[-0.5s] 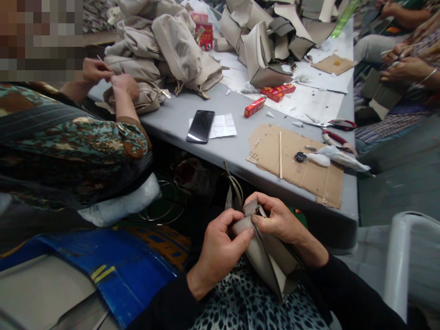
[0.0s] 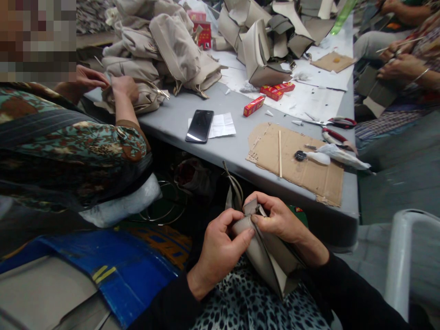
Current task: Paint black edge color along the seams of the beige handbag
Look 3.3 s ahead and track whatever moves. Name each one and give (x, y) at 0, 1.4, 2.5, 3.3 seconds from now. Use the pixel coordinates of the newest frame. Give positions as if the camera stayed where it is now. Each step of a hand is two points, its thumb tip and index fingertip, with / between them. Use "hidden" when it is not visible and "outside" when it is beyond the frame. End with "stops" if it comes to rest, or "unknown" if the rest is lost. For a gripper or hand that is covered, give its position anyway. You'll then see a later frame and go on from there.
left hand: (251, 230)/(248, 225) (251, 229)/(247, 224) (248, 225)/(241, 217) (237, 214)/(230, 213)
right hand: (251, 221)/(247, 212) (253, 220)/(247, 211) (258, 200)/(249, 207) (258, 199)/(246, 205)

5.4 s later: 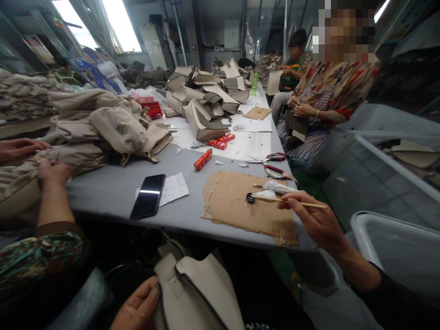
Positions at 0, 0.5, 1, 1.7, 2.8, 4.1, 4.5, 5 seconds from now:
thin wooden applicator stick: (289, 202) (285, 202) (280, 211) (254, 284) (205, 240) (201, 241) (197, 244) (238, 209)
right hand: (289, 203)/(282, 201) (269, 203)/(266, 201) (283, 217)/(274, 204) (230, 294)/(222, 302) (195, 250)/(200, 261) (188, 254)/(204, 261) (184, 263)/(208, 262) (216, 216)/(217, 228)

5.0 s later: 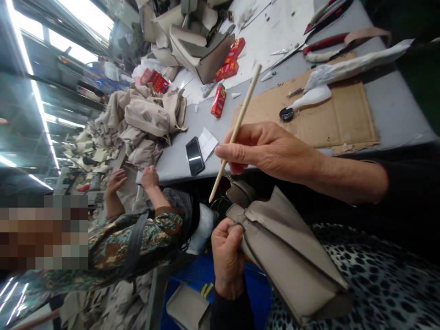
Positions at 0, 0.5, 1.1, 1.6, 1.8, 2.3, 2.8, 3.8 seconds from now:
beige handbag: (289, 252) (284, 261) (268, 252) (262, 226) (274, 246) (281, 263) (286, 264) (289, 261)
thin wooden applicator stick: (235, 133) (272, 199) (264, 210) (263, 147) (262, 133) (262, 137) stops
left hand: (240, 225)/(236, 231) (238, 231)/(238, 234) (239, 228)/(241, 226) (235, 221)/(237, 225) (238, 224)/(238, 227) (240, 225)/(241, 226) (244, 226)/(246, 232) (247, 223)/(249, 229)
right hand: (212, 152)/(224, 162) (246, 201)/(237, 203) (245, 214)/(234, 207) (259, 144)/(252, 145) (261, 132)/(256, 133) (244, 214)/(240, 213) (248, 217)/(251, 221) (249, 216)/(249, 218)

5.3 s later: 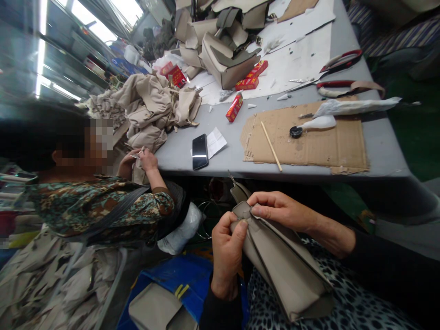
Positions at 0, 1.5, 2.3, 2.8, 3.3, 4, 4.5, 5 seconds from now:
beige handbag: (282, 259) (283, 253) (279, 266) (275, 270) (276, 275) (293, 277) (300, 277) (301, 278)
left hand: (244, 221)/(245, 225) (253, 212)/(249, 224) (249, 225)/(248, 233) (248, 235)/(244, 247) (250, 261)/(245, 267) (254, 258)/(251, 262) (257, 255)/(253, 259) (255, 254)/(253, 260)
right hand: (251, 211)/(249, 215) (264, 209)/(257, 207) (257, 220)/(253, 216) (254, 229)/(248, 225) (258, 256)/(245, 252) (266, 257)/(250, 252) (270, 254)/(253, 249) (269, 253)/(251, 250)

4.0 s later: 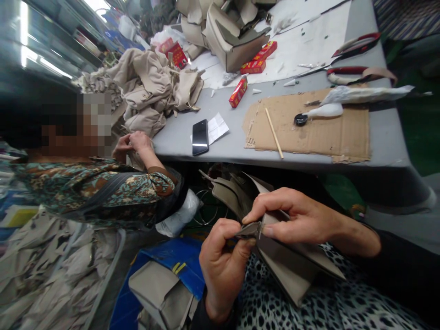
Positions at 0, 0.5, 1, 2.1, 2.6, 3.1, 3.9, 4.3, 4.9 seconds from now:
beige handbag: (287, 252) (294, 252) (294, 253) (294, 253) (296, 254) (295, 253) (293, 251) (296, 251) (297, 251)

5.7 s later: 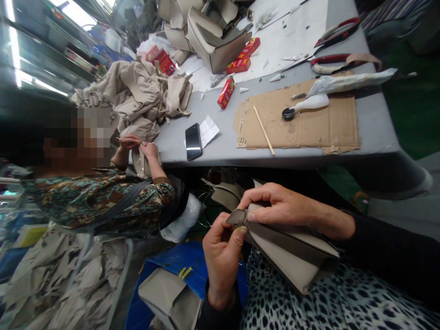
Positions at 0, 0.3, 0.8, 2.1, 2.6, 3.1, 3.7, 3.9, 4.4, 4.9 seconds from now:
beige handbag: (287, 244) (288, 244) (288, 244) (282, 244) (278, 243) stops
left hand: (243, 225)/(241, 225) (243, 226)/(241, 227) (246, 223)/(241, 221) (243, 216)/(235, 221) (242, 222)/(240, 217) (239, 220)/(238, 223) stops

